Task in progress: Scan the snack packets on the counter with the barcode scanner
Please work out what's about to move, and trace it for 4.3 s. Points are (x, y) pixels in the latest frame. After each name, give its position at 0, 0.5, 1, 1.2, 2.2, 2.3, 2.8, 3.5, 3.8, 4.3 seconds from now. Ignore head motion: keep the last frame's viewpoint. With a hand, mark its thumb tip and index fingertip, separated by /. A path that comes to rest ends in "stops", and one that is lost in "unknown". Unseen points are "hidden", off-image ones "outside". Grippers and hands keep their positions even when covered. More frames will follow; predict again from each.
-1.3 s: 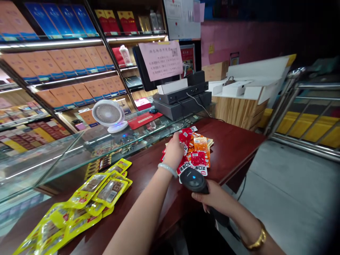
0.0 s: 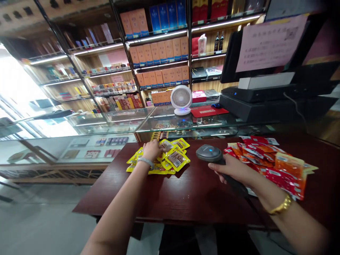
black barcode scanner: (215, 158) (213, 140) (217, 146) (216, 146) (211, 155) stops
yellow snack packet: (165, 147) (187, 140) (194, 145) (199, 147) (203, 163) stops
yellow snack packet: hidden hidden hidden hidden (185, 148) (187, 148) (191, 147) (199, 149) stops
yellow snack packet: (177, 159) (177, 159) (177, 159) (177, 159) (177, 159) (177, 159) (177, 159) (177, 159) (187, 159) (190, 165)
left hand: (164, 149)/(158, 146) (181, 140)/(179, 139) (187, 146)/(186, 144) (193, 151)/(194, 143) (171, 141)/(168, 142) (171, 141)/(169, 141) (183, 144)/(182, 143) (176, 149)/(171, 149) (172, 143)/(170, 142) (189, 166)/(184, 157)
right hand: (208, 165)/(215, 169) (205, 143)/(210, 149) (210, 150)/(216, 155) (209, 150)/(217, 157) (206, 161)/(211, 164) (205, 162)/(209, 165) (206, 160)/(212, 163) (206, 161)/(209, 163) stops

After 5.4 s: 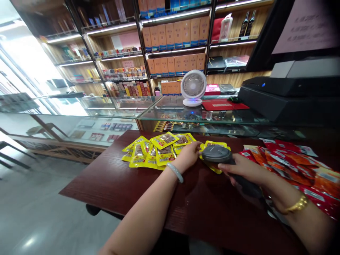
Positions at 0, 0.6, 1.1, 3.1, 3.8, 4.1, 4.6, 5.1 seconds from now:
black barcode scanner: (222, 159) (223, 159) (224, 158) hidden (216, 153) (215, 153) (215, 155) (219, 152)
yellow snack packet: (164, 140) (170, 139) (183, 135) (205, 158) (205, 158) (205, 158) hidden hidden
yellow snack packet: hidden hidden hidden (178, 144) (182, 142) (186, 141) (197, 136) (219, 145)
left hand: (200, 151)/(202, 145) (170, 142)/(160, 133) (175, 137)/(171, 135) (198, 150)/(199, 138) (182, 144)/(176, 137) (181, 139)/(182, 133) (187, 135)/(189, 129) (207, 148)/(213, 140)

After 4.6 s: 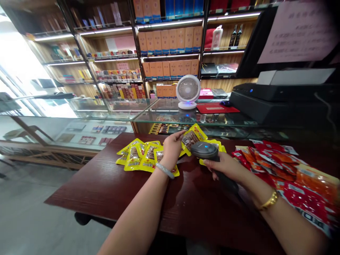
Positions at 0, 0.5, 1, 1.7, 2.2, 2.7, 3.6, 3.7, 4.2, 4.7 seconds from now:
black barcode scanner: (210, 155) (213, 153) (213, 154) (211, 155) (219, 149) (222, 148) (212, 155) (213, 154) (213, 156) (219, 151)
yellow snack packet: (193, 137) (214, 145) (207, 185) stops
yellow snack packet: hidden (177, 146) (177, 146) (186, 145) (186, 133) (197, 146) (208, 171) stops
yellow snack packet: hidden hidden hidden hidden (172, 160) (173, 158) (175, 154) (176, 150) (183, 151) (196, 153)
left hand: (183, 136)/(185, 131) (202, 149)/(208, 142) (176, 146)/(166, 138) (187, 150)/(179, 145) (181, 136)/(175, 129) (192, 148)/(188, 139) (172, 146)/(170, 145) (173, 140)/(171, 141) (183, 140)/(180, 143) (190, 139)/(188, 142)
right hand: (201, 161)/(207, 163) (205, 158)/(210, 162) (204, 158)/(211, 163) (203, 160)/(210, 167) (211, 155)/(217, 162) (213, 152)/(219, 161) (205, 161)/(211, 166) (206, 161)/(211, 165) (205, 163)/(209, 167) (213, 157)/(219, 166)

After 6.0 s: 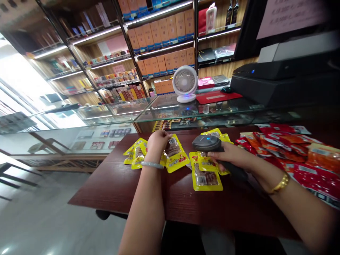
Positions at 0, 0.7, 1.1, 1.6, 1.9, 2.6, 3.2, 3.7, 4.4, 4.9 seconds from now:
black barcode scanner: (212, 147) (213, 147) (215, 145) (215, 146) (215, 145) (215, 146) (215, 145) (217, 146) (196, 157) (200, 155)
yellow snack packet: (173, 148) (190, 152) (202, 146) (203, 148) (203, 148) hidden hidden hidden hidden hidden
yellow snack packet: (178, 162) (178, 162) (178, 162) (173, 155) (176, 150) (185, 146) (226, 175) (226, 175) hidden hidden
yellow snack packet: hidden (155, 146) (155, 146) (155, 146) (155, 146) (155, 146) (155, 146) (158, 148) (170, 151) (191, 147)
left hand: (171, 135)/(168, 140) (184, 135)/(183, 139) (201, 140)/(200, 134) (170, 144)/(164, 143) (170, 135)/(167, 135) (178, 131)/(176, 132) (180, 134)/(182, 133) (162, 147)/(156, 142) (169, 146)/(166, 141) (191, 145)/(190, 142)
right hand: (207, 155)/(213, 159) (207, 156)/(208, 158) (208, 151)/(213, 156) (207, 152)/(210, 155) (207, 152)/(214, 156) (207, 154)/(210, 155) (209, 150)/(220, 160) (210, 154)/(222, 164) (185, 165)/(192, 164) (189, 163)/(196, 161)

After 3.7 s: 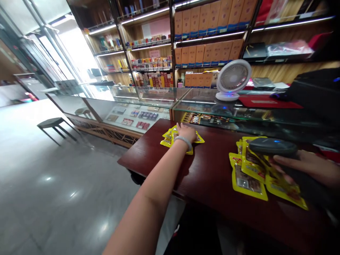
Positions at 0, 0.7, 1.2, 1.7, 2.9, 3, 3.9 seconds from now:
black barcode scanner: (280, 154) (251, 158) (258, 156) (241, 155) (243, 156) (243, 156) (241, 161)
yellow snack packet: (195, 137) (214, 144) (236, 147) hidden hidden hidden hidden
yellow snack packet: (175, 138) (175, 138) (175, 138) (180, 138) (225, 171) stops
yellow snack packet: hidden hidden (196, 145) (196, 145) (196, 145) (199, 141) (212, 143)
left hand: (198, 138)/(192, 132) (210, 139)/(208, 133) (233, 145)/(231, 141) (180, 142)/(167, 140) (207, 155)/(208, 152) (199, 148)/(196, 146) (193, 146)/(190, 144)
right hand: (270, 159)/(280, 173) (239, 161)/(241, 163) (245, 161)/(246, 161) (230, 160)/(234, 163) (233, 161)/(233, 162) (234, 163)/(233, 162) (234, 169)/(230, 166)

